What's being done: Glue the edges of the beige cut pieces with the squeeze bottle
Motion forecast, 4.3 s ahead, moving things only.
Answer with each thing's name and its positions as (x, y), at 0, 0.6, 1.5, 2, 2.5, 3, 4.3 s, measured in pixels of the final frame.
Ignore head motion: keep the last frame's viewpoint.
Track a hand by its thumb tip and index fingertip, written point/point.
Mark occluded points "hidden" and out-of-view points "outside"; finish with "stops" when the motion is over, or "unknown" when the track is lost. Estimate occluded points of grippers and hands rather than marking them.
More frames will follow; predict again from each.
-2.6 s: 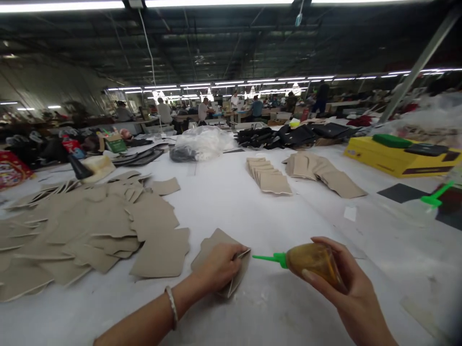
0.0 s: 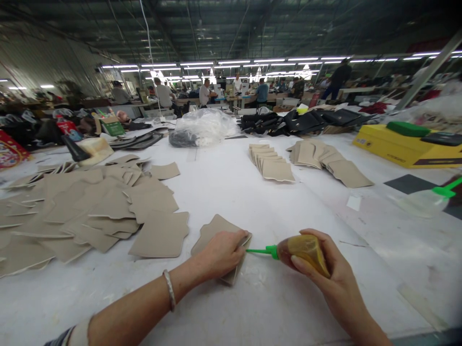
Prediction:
amber glue squeeze bottle with green nozzle: (301, 254) (297, 269) (294, 275) (301, 251) (299, 253) (298, 260) (297, 286)
right hand: (295, 256)/(302, 238) (293, 271)/(297, 249) (291, 275)/(295, 251) (294, 257)/(303, 239) (294, 256)/(303, 236) (295, 258)/(301, 241) (295, 285)/(298, 261)

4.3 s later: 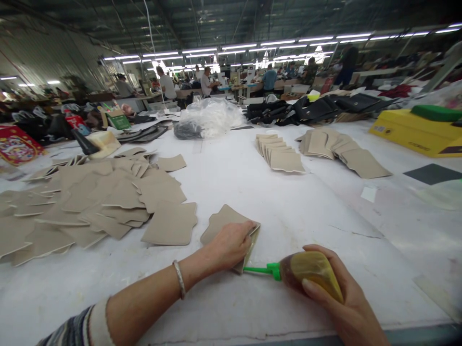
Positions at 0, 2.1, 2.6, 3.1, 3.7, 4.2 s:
amber glue squeeze bottle with green nozzle: (308, 274) hidden hidden (383, 264) (319, 243) (289, 234)
beige cut piece: (230, 235) (290, 162) stops
beige cut piece: (171, 224) (174, 220) (251, 261) (219, 241) (215, 235) (213, 234)
left hand: (249, 233)/(261, 227) (182, 237)/(183, 225) (214, 253)/(234, 260) (240, 260)/(236, 242) (228, 237)/(241, 225) (229, 240)/(245, 232)

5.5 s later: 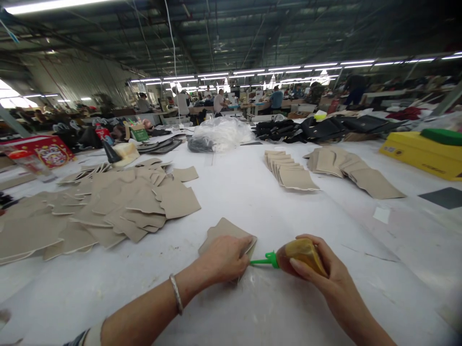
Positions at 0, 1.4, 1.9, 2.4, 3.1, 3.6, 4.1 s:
amber glue squeeze bottle with green nozzle: (299, 259) (298, 271) (304, 262) (301, 271) (305, 252) (305, 256) (304, 261)
right hand: (294, 252)/(300, 239) (294, 271)/(299, 251) (297, 267)/(304, 247) (298, 274)/(303, 250) (298, 256)/(306, 238) (299, 257)/(308, 238) (299, 262)/(308, 245)

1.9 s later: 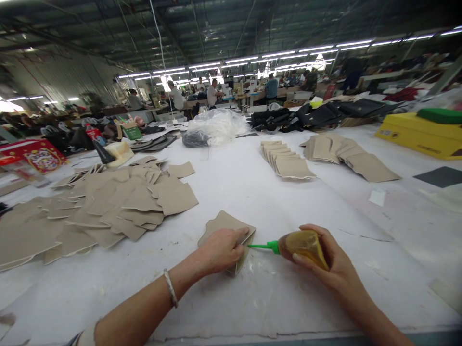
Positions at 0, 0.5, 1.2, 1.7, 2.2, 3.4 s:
amber glue squeeze bottle with green nozzle: (301, 248) (298, 257) (302, 238) (302, 242) (301, 247) (299, 265)
right hand: (294, 253)/(301, 233) (295, 260)/(300, 236) (295, 243)/(303, 225) (296, 243)/(305, 224) (296, 248)/(305, 231) (293, 267)/(301, 247)

